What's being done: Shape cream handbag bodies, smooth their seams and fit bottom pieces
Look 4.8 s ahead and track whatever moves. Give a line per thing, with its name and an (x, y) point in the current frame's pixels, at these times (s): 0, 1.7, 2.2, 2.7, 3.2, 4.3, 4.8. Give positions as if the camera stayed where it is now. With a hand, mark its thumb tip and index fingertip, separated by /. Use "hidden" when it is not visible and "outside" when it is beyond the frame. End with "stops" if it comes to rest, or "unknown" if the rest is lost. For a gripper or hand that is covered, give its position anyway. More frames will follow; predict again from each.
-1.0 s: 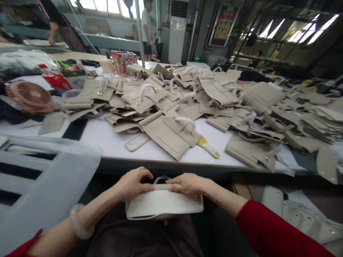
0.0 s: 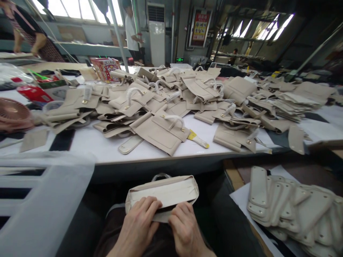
left hand: (153, 219)/(161, 209) (186, 193)/(181, 201) (185, 194)/(181, 200) (175, 201)/(174, 206) (157, 206)/(156, 209) unknown
right hand: (175, 218)/(169, 225) (196, 193)/(190, 200) (194, 213)/(191, 196) (182, 217)/(180, 201) (164, 222)/(161, 205) (147, 229)/(138, 212) (144, 225)/(136, 212)

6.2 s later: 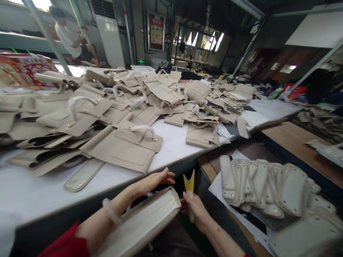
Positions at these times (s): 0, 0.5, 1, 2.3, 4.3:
cream handbag body: (145, 225) (152, 216) (149, 220) (152, 217) (152, 221)
yellow scraper tool with taped handle: (190, 194) (190, 200) (190, 207) (185, 232) (181, 186)
left hand: (168, 169)/(175, 177) (190, 180)/(187, 206) (178, 207)/(187, 205) (179, 207)/(187, 189) (172, 190)/(169, 203)

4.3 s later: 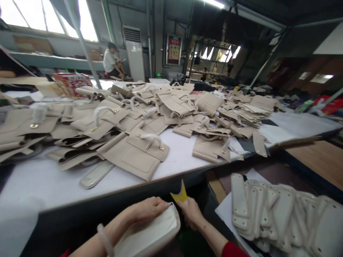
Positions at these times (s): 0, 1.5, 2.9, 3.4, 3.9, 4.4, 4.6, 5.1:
cream handbag body: (147, 234) (143, 235) hidden hidden hidden (113, 245) (120, 243) (124, 248)
yellow scraper tool with taped handle: (183, 201) (182, 202) (113, 219) (92, 231) (94, 230) (98, 229) (101, 232) (118, 226)
left hand: (171, 205)/(167, 218) (167, 201)/(171, 202) unknown
right hand: (178, 199)/(179, 204) (169, 192)/(177, 196) (97, 212)/(113, 215) (66, 243)/(92, 227) (66, 247)/(92, 229) (70, 246)/(93, 229) (77, 243)/(100, 231) (98, 223)/(118, 219)

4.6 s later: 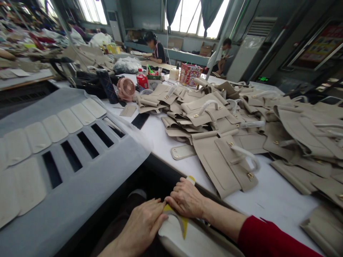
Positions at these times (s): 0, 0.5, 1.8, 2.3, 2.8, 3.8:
cream handbag body: (193, 239) (197, 251) hidden hidden (201, 246) (210, 255)
yellow scraper tool with taped handle: (180, 207) (193, 234) outside outside outside outside
left hand: (168, 215)/(171, 211) (174, 207)/(179, 207) unknown
right hand: (167, 199)/(177, 203) (184, 200)/(192, 211) (157, 243)/(147, 236) (159, 237)/(148, 235) (161, 233)/(147, 237) (172, 251)/outside

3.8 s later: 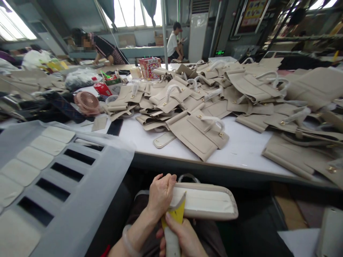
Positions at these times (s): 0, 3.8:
yellow scraper tool with taped handle: (173, 227) (256, 154)
studded cream bag bottom panel: (332, 232) outside
left hand: (175, 176)/(177, 187) outside/(255, 202)
right hand: (167, 211)/(158, 232) outside

